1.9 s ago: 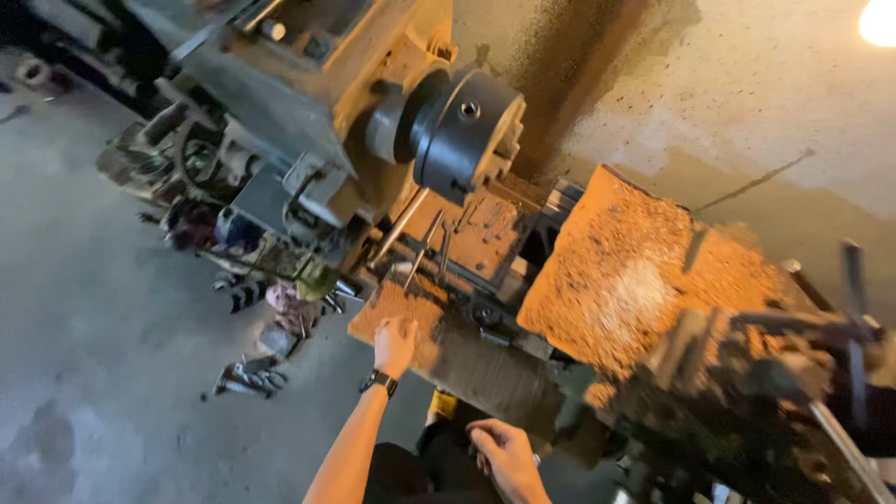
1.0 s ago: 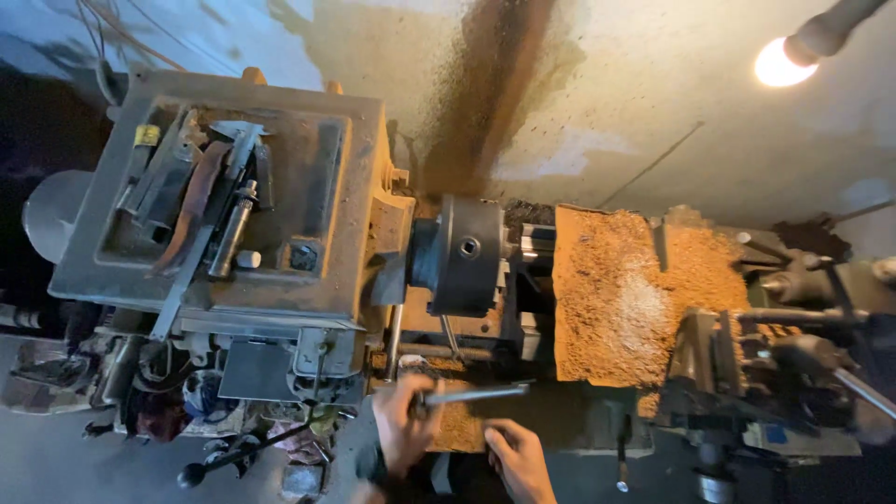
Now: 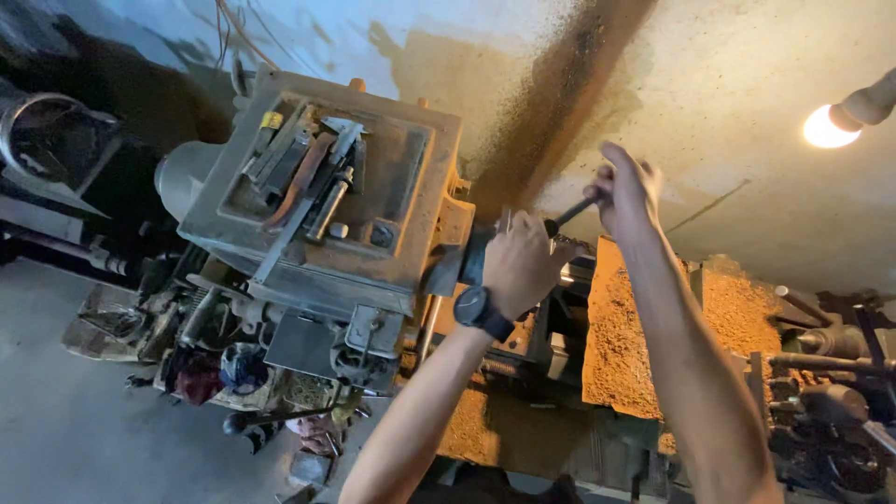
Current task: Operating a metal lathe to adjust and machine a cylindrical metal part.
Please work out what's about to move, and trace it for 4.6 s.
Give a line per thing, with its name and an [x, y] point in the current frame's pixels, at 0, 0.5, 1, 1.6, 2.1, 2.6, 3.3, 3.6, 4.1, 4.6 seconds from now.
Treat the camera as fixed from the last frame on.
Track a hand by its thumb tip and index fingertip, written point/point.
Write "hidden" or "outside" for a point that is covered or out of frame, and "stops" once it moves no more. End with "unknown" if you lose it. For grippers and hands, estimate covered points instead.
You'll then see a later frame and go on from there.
T-handle chuck key: [549, 228] [560, 229] [551, 239] [548, 234] [533, 239] [538, 239] [546, 239] [530, 237] [538, 232] [530, 237]
left hand: [566, 236]/[531, 219] [546, 248]/[548, 225] [548, 250]/[546, 231] [541, 251]/[540, 229] [532, 271]/[542, 245] [540, 249]/[540, 227] [540, 253]/[537, 236] [540, 253]/[530, 235] [538, 247]/[535, 228] [535, 252]/[527, 242]
right hand: [600, 144]/[609, 154] [550, 330]/[552, 313] [530, 200]/[523, 204] [444, 281]/[439, 260] [426, 225]/[424, 218] [468, 163]/[461, 158] [487, 282]/[492, 255] [505, 142]/[498, 137] [555, 127]/[535, 117] [620, 161]/[597, 164]

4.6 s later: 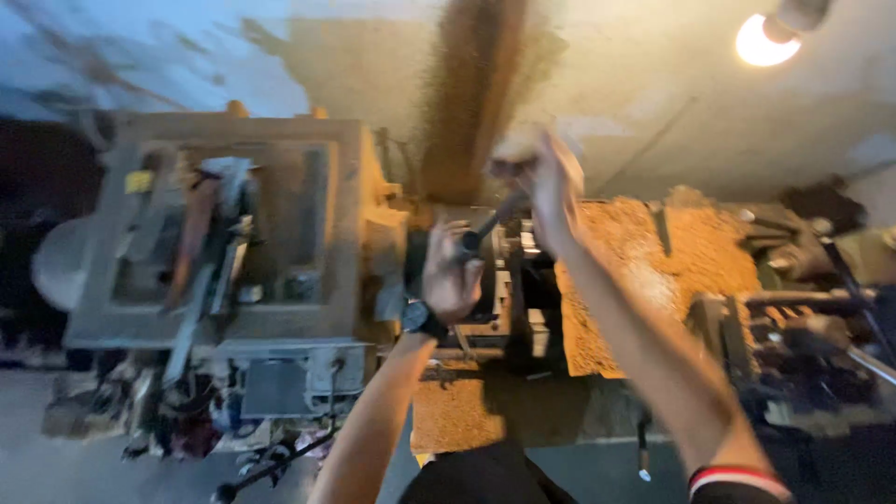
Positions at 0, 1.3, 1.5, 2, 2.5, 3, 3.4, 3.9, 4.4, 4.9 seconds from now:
T-handle chuck key: [470, 242] [475, 248] [480, 256] [483, 256] [478, 253] [473, 251] [473, 250] [481, 254] [481, 258] [471, 244]
right hand: [546, 137]/[524, 143] [420, 174]/[430, 184] [392, 353]/[388, 339] [375, 283]/[375, 266] [384, 175]/[384, 184] [420, 173]/[424, 178] [547, 203]/[524, 189] [516, 278]/[497, 258] [380, 216]/[391, 200] [515, 272]/[515, 262]

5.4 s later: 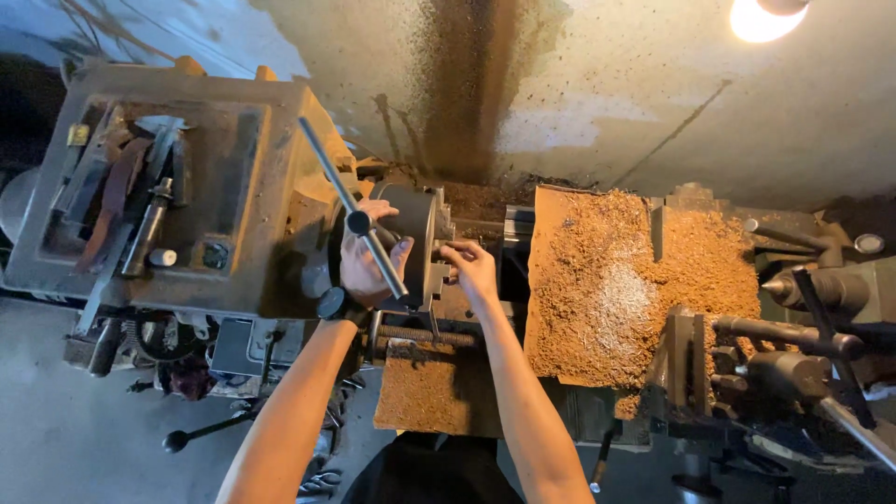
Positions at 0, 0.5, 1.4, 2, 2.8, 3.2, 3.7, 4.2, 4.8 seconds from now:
T-handle chuck key: [358, 223] [332, 239] stops
stepped cylindrical metal shaft: hidden hidden [422, 342] [424, 349] [377, 350] [361, 350] [341, 346] stops
hollow metal sleeve: hidden hidden [432, 344] [458, 349] [403, 350] [388, 348] [369, 344] stops
metal nut: hidden hidden hidden [485, 349] [435, 340] [419, 338] [402, 332] stops
left hand: [411, 236]/[389, 216] [383, 375]/[375, 359] [391, 403]/[390, 393] [432, 369]/[433, 334] [386, 373]/[382, 336] [369, 370]/[367, 338] [347, 367]/[349, 335] stops
right hand: [449, 248]/[450, 247] [433, 332]/[436, 337] [451, 342]/[448, 352] [470, 368]/[480, 318] [435, 350]/[431, 337] [421, 340]/[416, 329] [402, 335]/[400, 323] [396, 337]/[396, 324] [402, 334]/[401, 328]

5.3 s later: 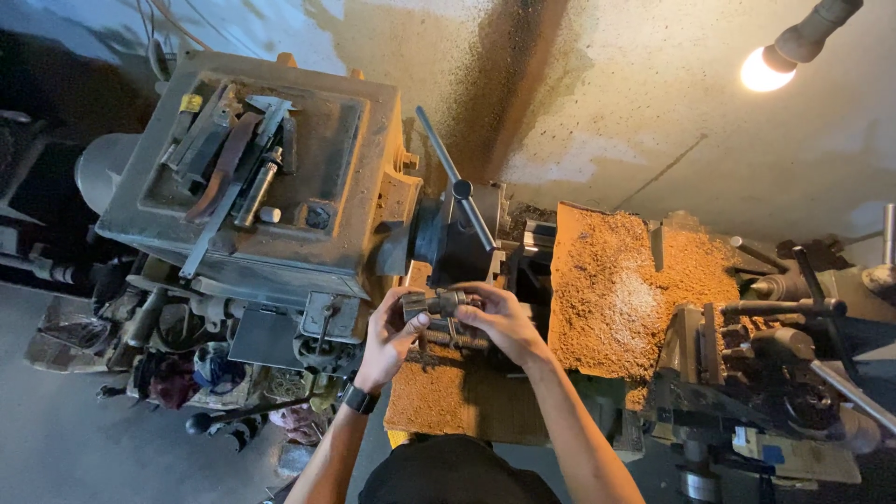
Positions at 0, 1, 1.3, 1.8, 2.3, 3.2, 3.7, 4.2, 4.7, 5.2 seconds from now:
T-handle chuck key: [462, 189] [462, 189] [462, 189] [462, 189] [462, 189] [460, 187] [449, 199] [455, 201] [463, 208] [470, 205]
stepped cylindrical metal shaft: [417, 302] [258, 381] [254, 386] [420, 342] [538, 318] [539, 299] [551, 325] [589, 354] [568, 354] [544, 309]
hollow metal sleeve: [448, 300] [297, 184] stops
metal nut: [473, 300] [332, 158] [322, 154] stops
left hand: [425, 317]/[420, 295] [266, 386]/[272, 369] [255, 392]/[264, 376] [415, 351]/[411, 326] [511, 317]/[513, 287] [443, 263]/[436, 238] [385, 192]/[395, 204] [468, 95]/[475, 105] [577, 203]/[574, 197] [381, 260]/[389, 252]
right hand: [459, 311]/[454, 289] [315, 168]/[328, 168] [317, 159]/[318, 150] [464, 355]/[450, 347] [559, 327]/[541, 321] [558, 302]/[543, 303] [572, 332]/[557, 331] [611, 363]/[595, 360] [589, 363]/[574, 362] [566, 317]/[548, 317]

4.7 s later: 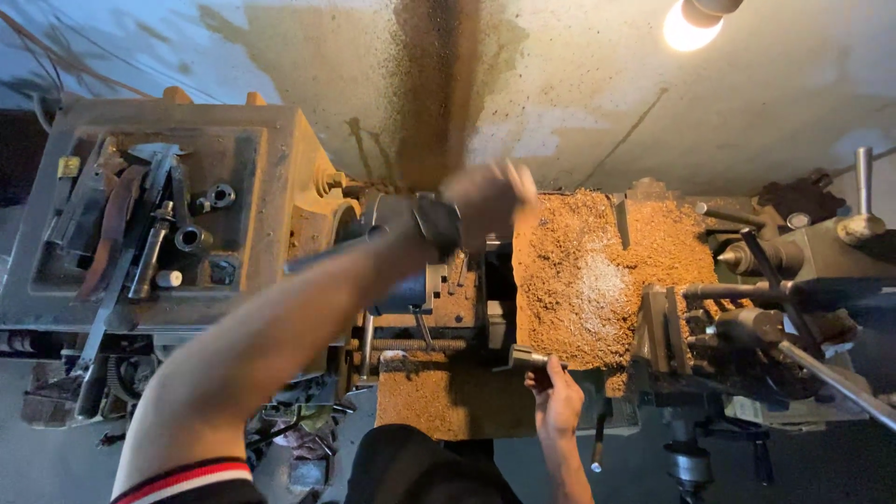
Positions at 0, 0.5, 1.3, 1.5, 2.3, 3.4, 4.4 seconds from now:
stepped cylindrical metal shaft: [532, 358] [496, 318] [478, 261] [466, 258] stops
left hand: [506, 207]/[502, 201] [294, 309]/[307, 295] [240, 195]/[245, 180] [377, 75]/[373, 85] [336, 322]/[338, 292] [416, 271]/[376, 237] [347, 310]/[322, 285]
right hand: [558, 361]/[543, 362] [524, 320]/[505, 322] [498, 262]/[483, 264] [487, 260]/[475, 261] [467, 253]/[457, 251] [534, 232]/[524, 227] [397, 243]/[393, 238]

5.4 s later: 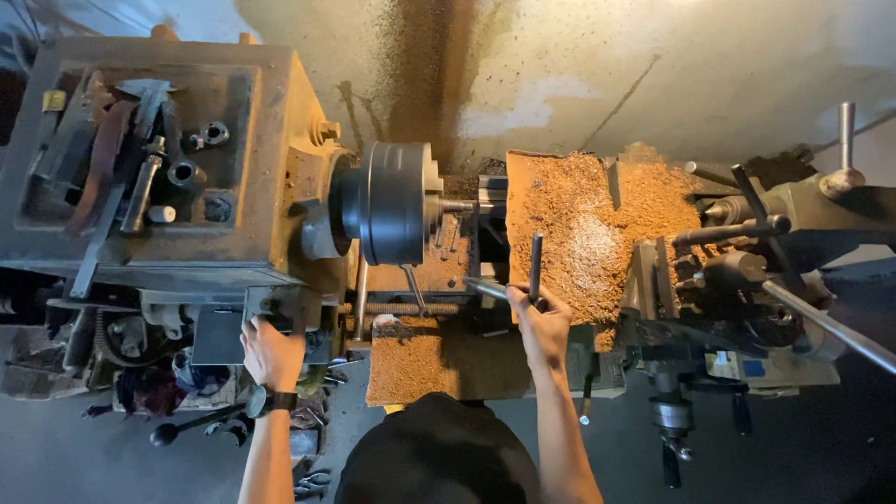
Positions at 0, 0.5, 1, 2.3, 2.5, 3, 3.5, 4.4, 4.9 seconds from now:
T-handle chuck key: [533, 298] [527, 302] [527, 307] [435, 144] [414, 131] [360, 172] [364, 175] [380, 157] [377, 165]
long steel pipe: [361, 298] [361, 298] [361, 298] [361, 298] [361, 298] [361, 298] [360, 322] [643, 375] [644, 244]
left hand: [294, 324]/[267, 320] [359, 316]/[346, 296] [429, 321]/[424, 296] [361, 342]/[357, 322] [345, 345]/[343, 329] [358, 179]/[326, 122] [401, 164]/[378, 150] [423, 169]/[391, 156] [418, 164]/[382, 159]
right hand: [513, 290]/[512, 286] [508, 294]/[506, 291] [510, 299]/[506, 296] [419, 163]/[417, 151] [399, 155]/[410, 139] [375, 197]/[379, 144] [362, 345]/[369, 344] [699, 417]/[717, 455] [721, 268]/[734, 291]

